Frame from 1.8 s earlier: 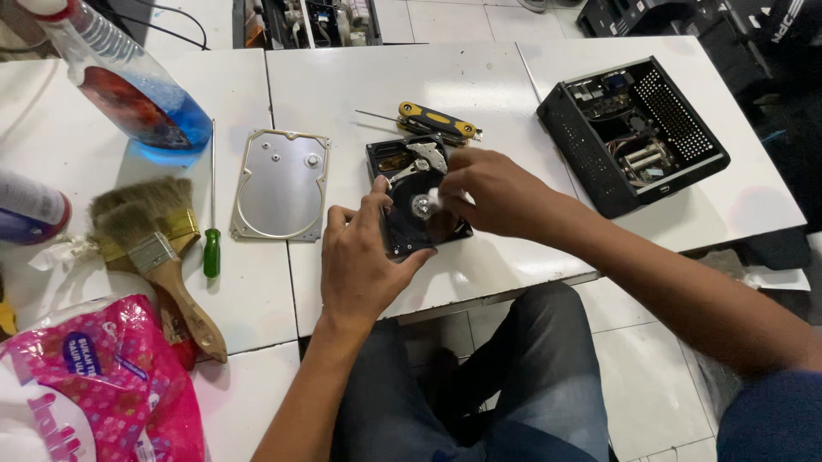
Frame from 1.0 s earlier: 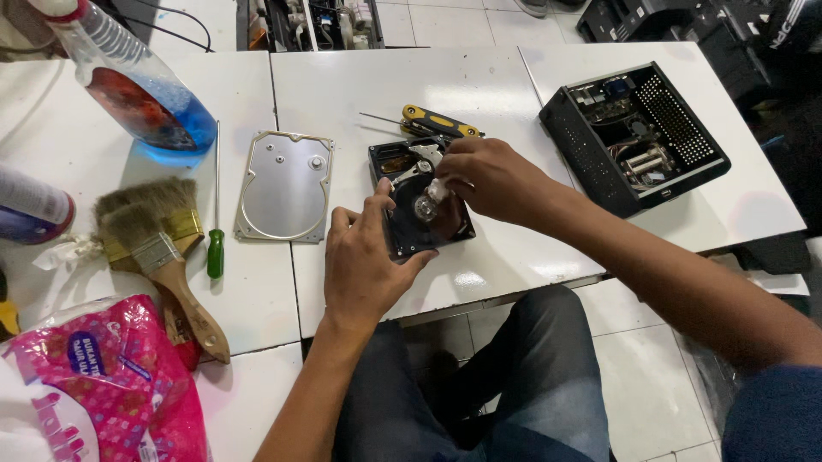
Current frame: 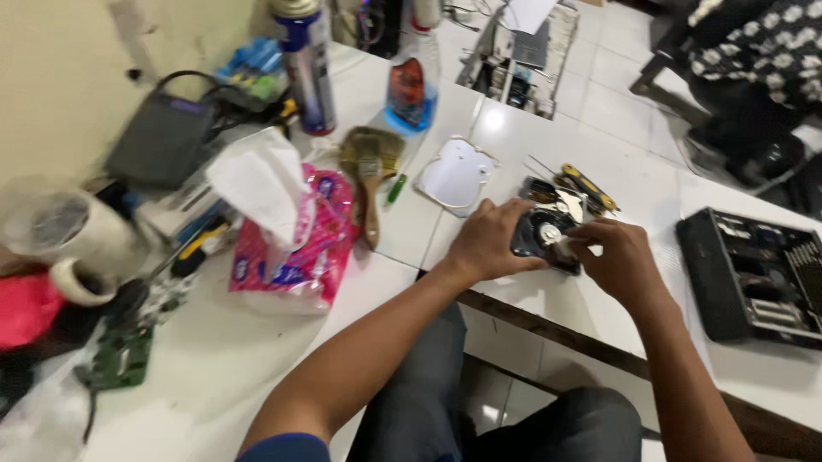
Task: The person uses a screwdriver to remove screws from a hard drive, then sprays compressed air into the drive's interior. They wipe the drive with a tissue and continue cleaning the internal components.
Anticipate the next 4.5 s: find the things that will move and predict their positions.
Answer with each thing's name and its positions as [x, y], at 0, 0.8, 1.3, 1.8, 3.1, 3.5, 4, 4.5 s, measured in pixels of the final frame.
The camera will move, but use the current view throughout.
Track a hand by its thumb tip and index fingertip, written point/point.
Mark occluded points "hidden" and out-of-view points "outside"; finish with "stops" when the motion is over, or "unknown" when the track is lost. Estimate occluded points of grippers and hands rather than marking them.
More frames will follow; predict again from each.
small crumpled white tissue: [565, 248] [537, 244] [577, 210] [570, 245] [565, 252] [557, 260] [563, 260] [606, 234]
left hand: [543, 270]/[534, 207] [547, 268]/[530, 212] [537, 278]/[549, 239] [556, 283]/[561, 238] [555, 285]/[560, 241] [554, 286]/[558, 242] [554, 285]/[560, 243] [543, 239]/[535, 221]
right hand: [573, 248]/[570, 240] [539, 248]/[539, 245] [586, 213]/[588, 201] [574, 241]/[573, 233] [575, 249]/[567, 250] [559, 261]/[551, 260] [570, 257]/[563, 254] [613, 235]/[611, 228]

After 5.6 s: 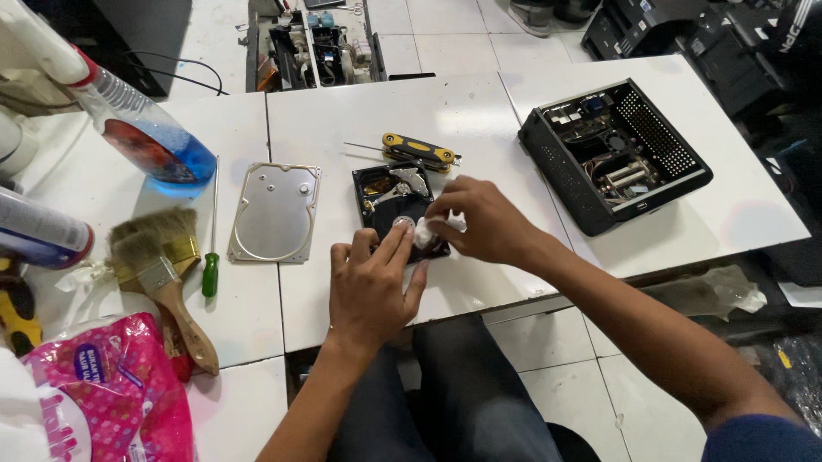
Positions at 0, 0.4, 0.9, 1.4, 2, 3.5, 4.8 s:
small crumpled white tissue: [429, 231] [420, 229] [464, 218] [421, 210] [408, 209] [431, 184] [411, 209]
left hand: [427, 264]/[412, 233] [425, 266]/[411, 234] [410, 260]/[402, 198] [406, 248]/[394, 193] [404, 244]/[394, 195] [394, 239]/[373, 198] [400, 250]/[407, 227]
right hand: [430, 229]/[431, 220] [421, 228]/[423, 221] [463, 220]/[440, 204] [417, 214]/[419, 202] [416, 215]/[408, 209] [451, 187]/[437, 176] [422, 208]/[414, 209]

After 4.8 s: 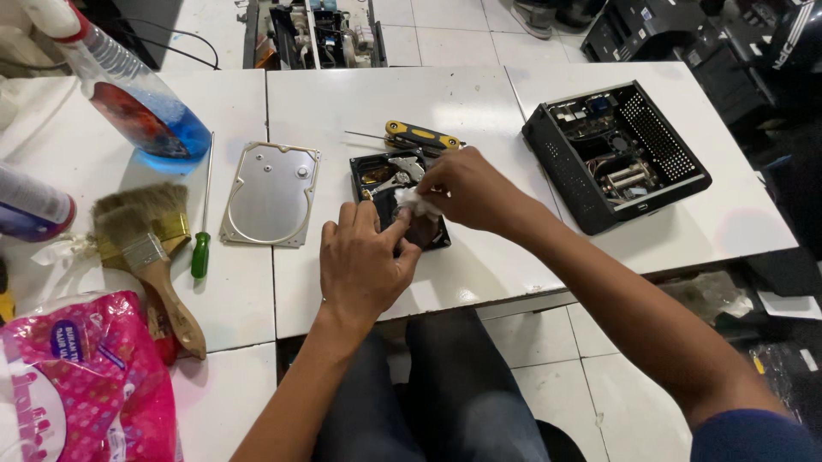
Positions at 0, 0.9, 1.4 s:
small crumpled white tissue: [414, 200] [404, 196] [417, 228]
right hand: [425, 199]/[417, 200] [425, 208]/[419, 210] [429, 230]/[425, 230]

